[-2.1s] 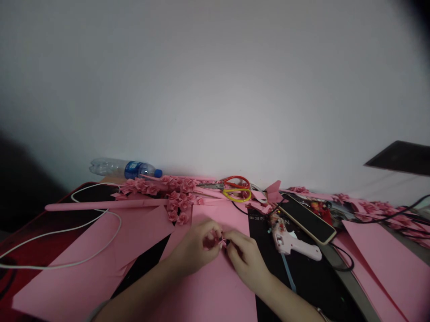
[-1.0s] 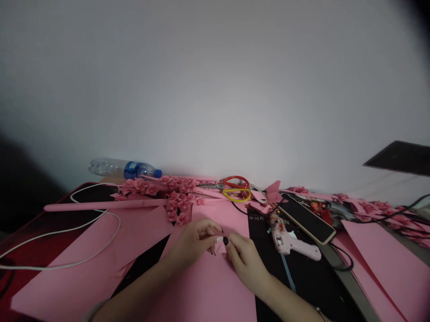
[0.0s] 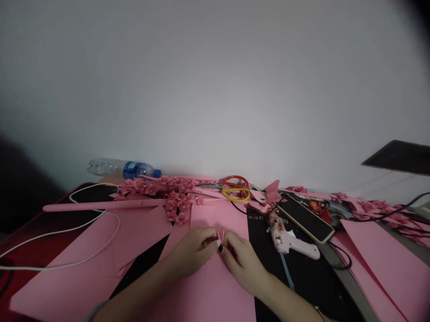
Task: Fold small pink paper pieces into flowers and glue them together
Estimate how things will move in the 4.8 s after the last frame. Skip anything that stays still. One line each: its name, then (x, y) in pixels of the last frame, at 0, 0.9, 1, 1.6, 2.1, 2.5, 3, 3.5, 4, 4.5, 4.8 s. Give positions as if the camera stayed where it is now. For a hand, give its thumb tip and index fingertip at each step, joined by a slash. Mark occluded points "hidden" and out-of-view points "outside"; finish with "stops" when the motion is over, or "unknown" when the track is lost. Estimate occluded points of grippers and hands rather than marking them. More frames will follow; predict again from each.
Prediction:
small pink folded paper flower: (221, 238) (220, 239) (220, 239) (221, 239) (220, 238) (220, 238) (220, 239) (220, 239) (220, 240) (222, 247) (222, 245)
left hand: (217, 242)/(211, 251) (214, 249)/(209, 253) (214, 250)/(209, 253) (213, 250)/(208, 254) (214, 246)/(208, 250) (211, 250)/(208, 254) (211, 248)/(208, 254) (209, 250)/(207, 254) (210, 250)/(209, 254) (224, 247)/(217, 256) (223, 247)/(217, 254)

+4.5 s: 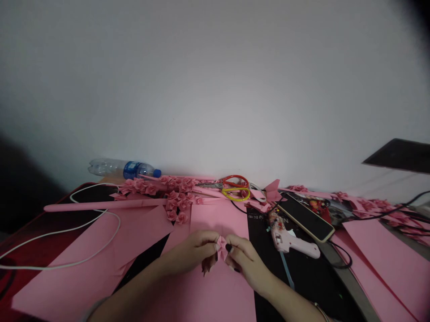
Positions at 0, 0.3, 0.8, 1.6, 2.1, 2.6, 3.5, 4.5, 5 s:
small pink folded paper flower: (222, 246) (222, 244) (222, 239) (224, 237) (224, 237) (222, 236) (221, 244) stops
left hand: (224, 246)/(217, 256) (223, 246)/(217, 253) (221, 242)/(216, 251) (222, 245)/(218, 256) (225, 241)/(218, 251) (224, 235)/(218, 249) (228, 251)/(219, 263) (227, 238)/(218, 253) (224, 235)/(217, 252)
right hand: (226, 250)/(228, 258) (227, 246)/(231, 255) (225, 242)/(228, 255) (222, 239)/(224, 254) (224, 237)/(224, 251) (224, 240)/(225, 253) (223, 249)/(210, 273) (221, 243)/(216, 264) (224, 242)/(216, 233)

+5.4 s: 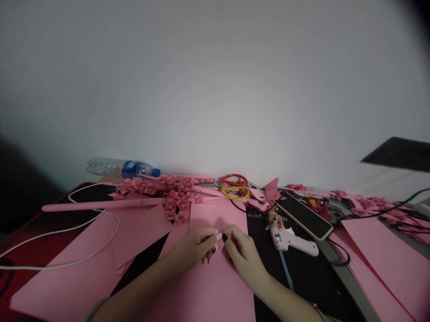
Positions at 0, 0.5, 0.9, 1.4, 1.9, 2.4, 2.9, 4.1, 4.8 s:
left hand: (222, 236)/(215, 251) (224, 238)/(216, 253) (226, 236)/(216, 252) (218, 239)/(212, 250) (217, 244)/(213, 254) (218, 239)/(211, 251) (215, 238)/(211, 250) (219, 239)/(211, 252) (222, 231)/(213, 247)
right hand: (225, 239)/(225, 247) (226, 242)/(227, 257) (228, 236)/(233, 252) (229, 235)/(235, 250) (224, 239)/(233, 256) (222, 234)/(228, 245) (221, 233)/(226, 230) (222, 238)/(229, 253) (223, 237)/(231, 252)

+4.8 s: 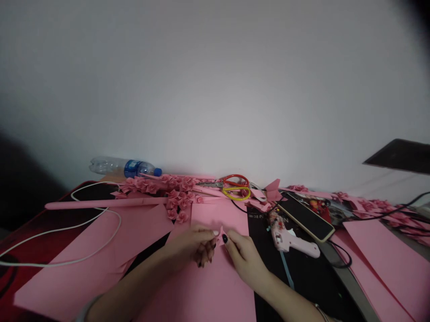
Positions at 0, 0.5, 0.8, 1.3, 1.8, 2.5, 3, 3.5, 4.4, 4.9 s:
left hand: (223, 231)/(214, 247) (223, 230)/(212, 247) (225, 234)/(215, 247) (212, 231)/(211, 244) (215, 234)/(216, 246) (224, 235)/(226, 236) (223, 234)/(222, 236) (222, 233)/(220, 233) (222, 237)/(220, 228) (223, 236)/(218, 234)
right hand: (224, 237)/(231, 252) (222, 240)/(228, 258) (221, 243)/(218, 257) (223, 236)/(231, 249) (225, 229)/(227, 244) (225, 230)/(229, 244) (227, 230)/(227, 238) (227, 233)/(231, 238) (226, 229)/(231, 237) (224, 232)/(229, 239)

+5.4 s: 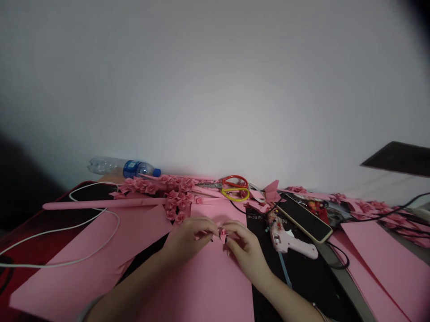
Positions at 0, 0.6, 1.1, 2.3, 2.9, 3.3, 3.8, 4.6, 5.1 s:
left hand: (211, 235)/(217, 240) (209, 235)/(217, 237) (209, 235)/(216, 237) (212, 236)/(219, 245) (212, 239)/(222, 240) (219, 243)/(220, 240) (220, 240)/(223, 230) (221, 238)/(222, 235) (220, 237)/(221, 234)
right hand: (225, 239)/(221, 236) (224, 238)/(222, 239) (225, 237)/(227, 235) (222, 239)/(220, 236) (223, 240)/(227, 244) (221, 240)/(226, 245) (222, 233)/(229, 238) (220, 236)/(228, 242) (222, 239)/(227, 243)

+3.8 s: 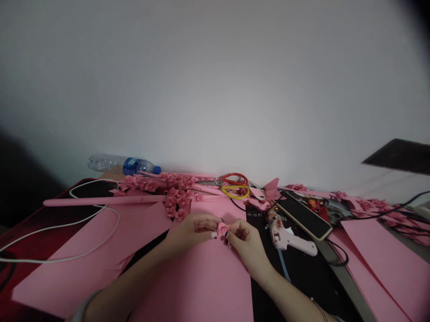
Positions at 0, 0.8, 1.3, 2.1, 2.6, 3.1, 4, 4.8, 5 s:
left hand: (219, 237)/(223, 227) (221, 235)/(222, 232) (220, 234)/(221, 231) (221, 235)/(220, 231) (222, 226)/(215, 230) (224, 236)/(214, 236) (221, 226)/(219, 229) (228, 235)/(222, 234) (227, 236)/(222, 236)

